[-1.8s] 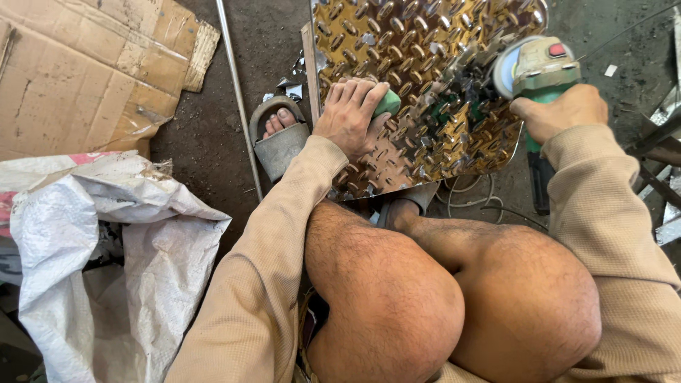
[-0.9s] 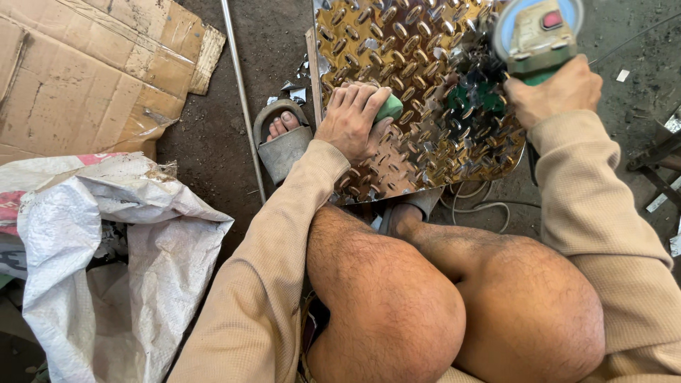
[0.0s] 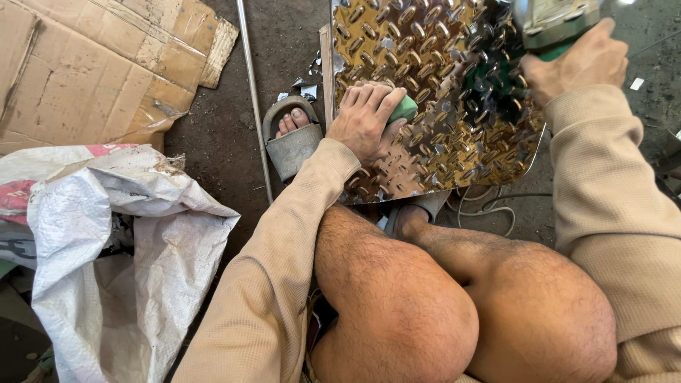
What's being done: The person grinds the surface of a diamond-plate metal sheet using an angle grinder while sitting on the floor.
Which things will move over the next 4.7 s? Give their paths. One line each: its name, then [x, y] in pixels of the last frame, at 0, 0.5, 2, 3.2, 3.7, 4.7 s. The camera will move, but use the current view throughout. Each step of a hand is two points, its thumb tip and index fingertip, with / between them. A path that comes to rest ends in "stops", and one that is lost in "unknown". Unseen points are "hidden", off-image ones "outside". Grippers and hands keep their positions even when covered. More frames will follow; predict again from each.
green angle grinder: [561, 37] [551, 46] [541, 131] [584, 105] [573, 75] [566, 129]
diamond-plate metal sheet: [443, 90] [442, 89] [431, 100] [439, 95] stops
right hand: [532, 62]/[592, 45] [524, 71]/[576, 56] [519, 145]/[542, 145] [549, 113]/[586, 123] [541, 91]/[587, 90] [539, 140]/[572, 143]

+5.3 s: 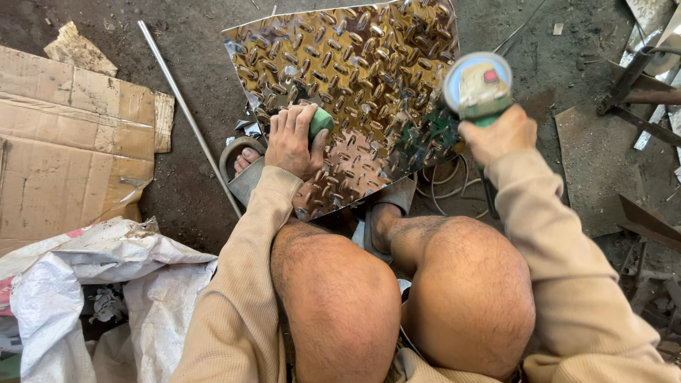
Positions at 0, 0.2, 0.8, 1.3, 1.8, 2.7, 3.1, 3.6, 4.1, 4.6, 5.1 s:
green angle grinder: [485, 111] [484, 85] [477, 110] [480, 125] [484, 114] [495, 131] [493, 176] [492, 178] [536, 195] [636, 274] [591, 270]
green polishing compound block: [319, 121] [321, 122] [320, 121] [321, 121] [319, 121] [322, 115] [249, 136] [217, 136] [185, 136] [417, 134] [457, 119]
left hand: [326, 130]/[316, 104] [328, 131]/[317, 104] [327, 130]/[316, 103] [326, 131]/[315, 107] [327, 131]/[315, 104] [328, 129]/[315, 97] [245, 138]/[235, 131] unknown
right hand: [466, 124]/[498, 123] [468, 93]/[487, 96] [453, 111]/[468, 120] [459, 122]/[466, 138] [461, 113]/[470, 127] [470, 151]/[502, 149] [474, 181]/[492, 182] [470, 185]/[492, 182] [510, 200]/[528, 193] [604, 273]/[618, 245] [552, 268]/[561, 242]

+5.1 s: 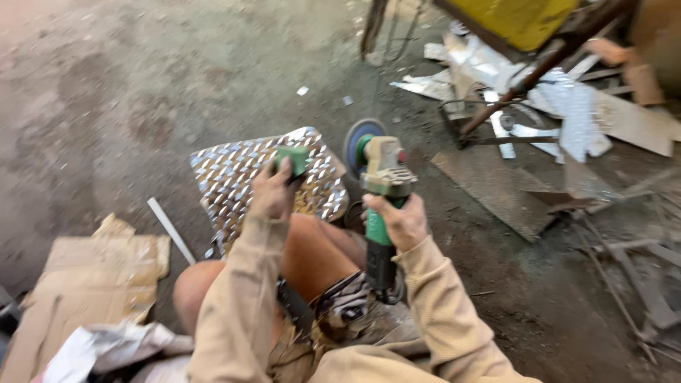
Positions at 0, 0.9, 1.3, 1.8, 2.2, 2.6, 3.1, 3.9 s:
green angle grinder: [385, 197] [363, 204] [364, 205] [365, 205] [372, 193] [391, 192] [378, 185] [327, 174]
green polishing compound block: [291, 161] [303, 163] [296, 162] [307, 160] [293, 157] [198, 171] [149, 166] [250, 215]
left hand: [308, 157]/[295, 149] [295, 161]/[296, 147] [289, 158]/[287, 144] [304, 160]/[300, 142] [287, 156]/[281, 140] [190, 172]/[189, 165] [141, 172]/[131, 164] [257, 218]/[244, 204]
right hand: [355, 201]/[367, 192] [345, 202]/[352, 202] [346, 207]/[361, 195] [337, 213]/[352, 201] [359, 190]/[358, 191] [398, 181]/[370, 190] [366, 184]/[370, 189] [322, 185]/[340, 174]

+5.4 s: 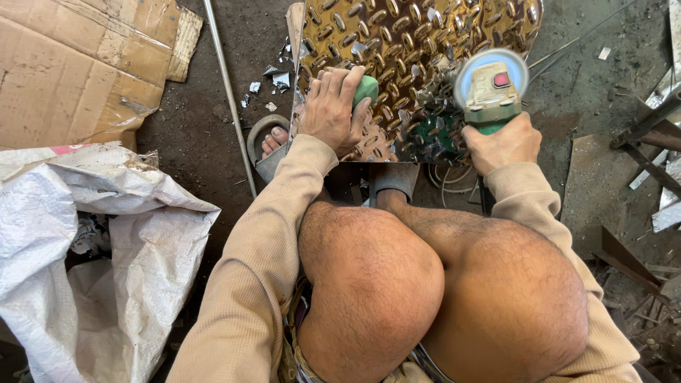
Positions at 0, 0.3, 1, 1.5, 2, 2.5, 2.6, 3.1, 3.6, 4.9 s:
green angle grinder: [493, 115] [499, 104] [494, 107] [496, 98] [496, 90] [494, 75] [501, 82] [484, 42] [485, 90] [500, 18]
green polishing compound block: [364, 89] [363, 89] [363, 89] [364, 90] [363, 89] [363, 88] [363, 89] [363, 89] [363, 87] [369, 46]
left hand: [369, 99]/[361, 69] [368, 99]/[360, 69] [368, 100]/[360, 69] [368, 100]/[360, 69] [368, 99]/[360, 70] [367, 99]/[359, 69] [368, 99]/[359, 70] [367, 100]/[359, 69] [368, 97]/[361, 66] [372, 58]/[365, 27]
right hand: [470, 127]/[510, 130] [474, 115]/[502, 124] [471, 119]/[500, 128] [471, 109]/[485, 113] [472, 103]/[494, 109] [470, 90]/[510, 86] [477, 97]/[520, 89] [464, 61]/[506, 52] [460, 101]/[484, 105] [476, 32]/[506, 37]

